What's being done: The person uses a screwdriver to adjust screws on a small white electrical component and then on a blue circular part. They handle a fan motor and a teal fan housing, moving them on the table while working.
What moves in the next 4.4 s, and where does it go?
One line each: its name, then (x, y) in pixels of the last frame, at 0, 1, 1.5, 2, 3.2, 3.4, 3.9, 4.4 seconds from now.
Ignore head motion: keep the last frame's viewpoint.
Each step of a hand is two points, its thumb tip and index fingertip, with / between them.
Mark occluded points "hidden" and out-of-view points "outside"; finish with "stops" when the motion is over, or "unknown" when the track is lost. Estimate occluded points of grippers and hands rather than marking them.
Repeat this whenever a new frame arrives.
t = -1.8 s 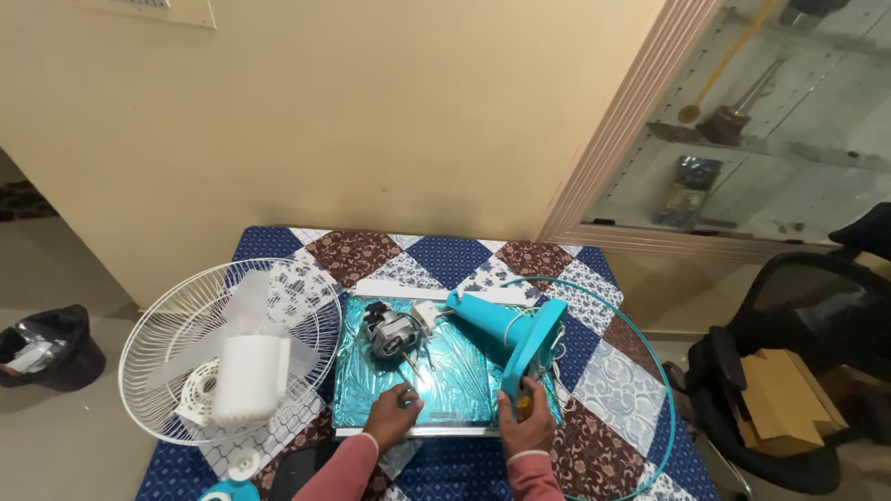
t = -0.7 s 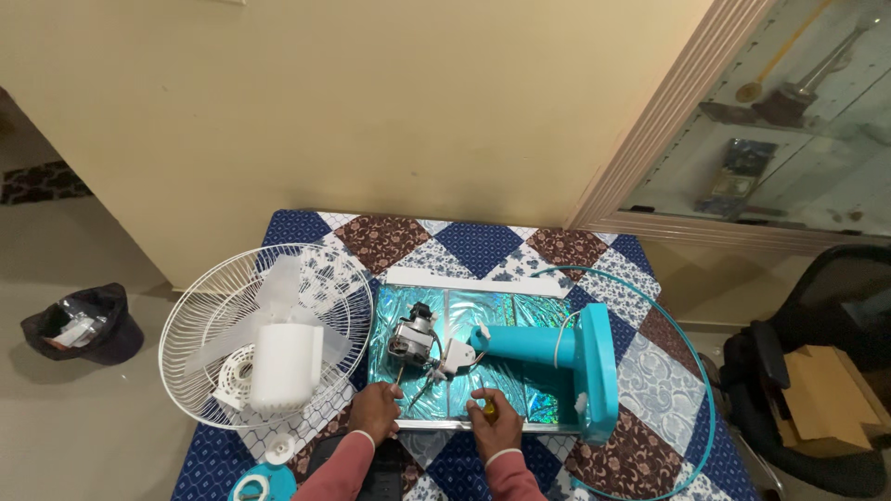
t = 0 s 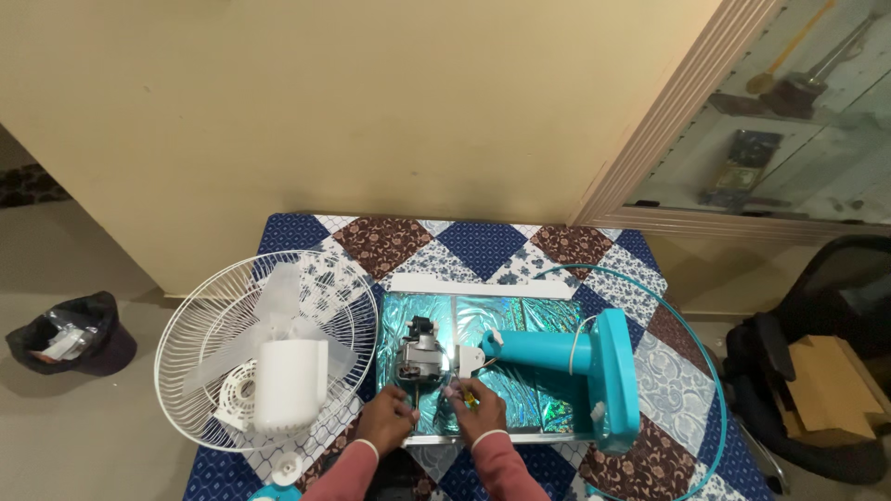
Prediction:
metal fan motor: (420, 356) (425, 366) (447, 359) (462, 377) (460, 414) (457, 418) (455, 403) (432, 355)
teal fan base housing: (579, 365) (579, 365) (579, 365) (579, 365) (579, 365) (579, 365) (580, 359) (582, 343)
yellow-handled screwdriver: (469, 399) (483, 400) (480, 404) (502, 418) (507, 445) (518, 444) (625, 445) (634, 421)
left hand: (417, 414)/(404, 398) (434, 382)/(422, 373) (439, 393)/(439, 336) (441, 399)/(459, 344) (442, 432)/(465, 409) (440, 428)/(464, 413) (438, 433)/(459, 380) (445, 374)/(429, 356)
right hand: (447, 391)/(455, 388) (461, 396)/(463, 391) (454, 408)/(462, 383) (477, 421)/(477, 406) (479, 454)/(482, 431) (496, 442)/(506, 426) (601, 413)/(617, 423) (609, 397)/(626, 410)

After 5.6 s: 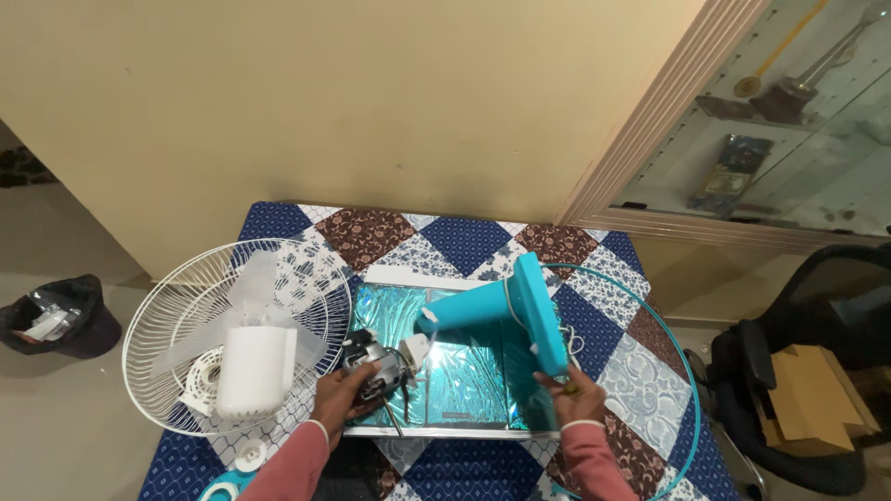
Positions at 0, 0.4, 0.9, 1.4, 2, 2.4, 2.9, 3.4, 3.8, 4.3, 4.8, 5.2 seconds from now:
metal fan motor: (374, 369) (384, 367) (426, 372) (429, 373) (440, 372) (478, 406) (456, 428) (451, 389) (447, 389) (455, 398) (461, 402) (463, 397)
teal fan base housing: (510, 309) (521, 324) (582, 360) (588, 361) (594, 364) stops
yellow-handled screwdriver: (569, 387) (558, 419) (620, 448) (631, 438) (614, 448) (543, 435) (486, 461) (497, 404) (494, 410) (497, 424) (530, 436) (508, 447)
left hand: (374, 367)/(373, 376) (384, 368)/(380, 380) (430, 378)/(422, 384) (438, 381)/(431, 378) (453, 403)/(434, 361) (448, 429)/(476, 376) (434, 439)/(464, 418) (348, 365)/(338, 338) (442, 389)/(453, 398) (456, 379)/(460, 386) (475, 382)/(440, 401) (479, 378)/(458, 390)
right hand: (545, 375)/(547, 363) (543, 401)/(552, 401) (591, 432)/(604, 434) (599, 431)/(625, 434) (591, 425)/(616, 413) (506, 434)/(518, 398) (445, 463)/(478, 430) (456, 395)/(480, 393) (450, 408)/(474, 401) (455, 435)/(480, 401) (507, 437)/(514, 420) (508, 457)/(504, 444)

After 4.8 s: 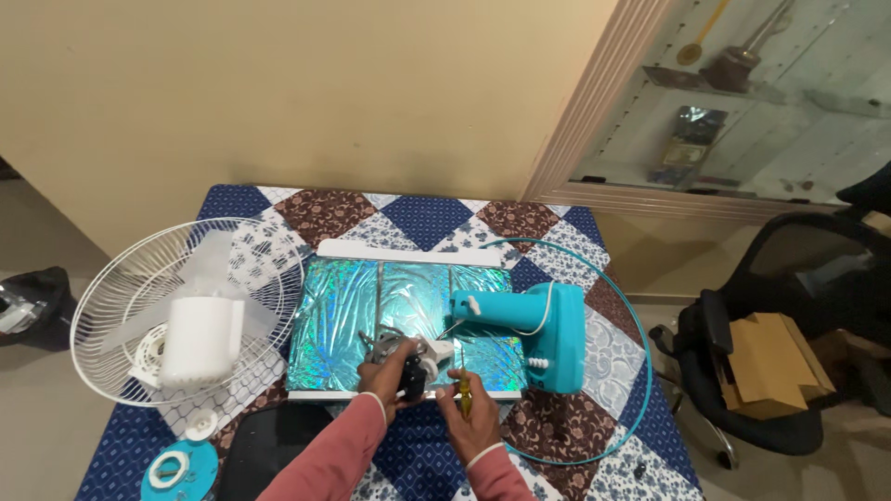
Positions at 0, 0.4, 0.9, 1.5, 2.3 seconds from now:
metal fan motor: (404, 362) (406, 357) (411, 347) (440, 341) (447, 337)
yellow-handled screwdriver: (464, 388) (440, 398) (452, 393) (481, 381) (486, 351)
left hand: (415, 340)/(387, 363) (419, 337)/(406, 353) (427, 336)/(382, 332) (457, 324)/(429, 341) (465, 321)/(441, 319)
right hand: (440, 390)/(451, 375) (439, 406)/(438, 396) (449, 375)/(442, 373) (481, 363)/(471, 357) (483, 347)/(475, 343)

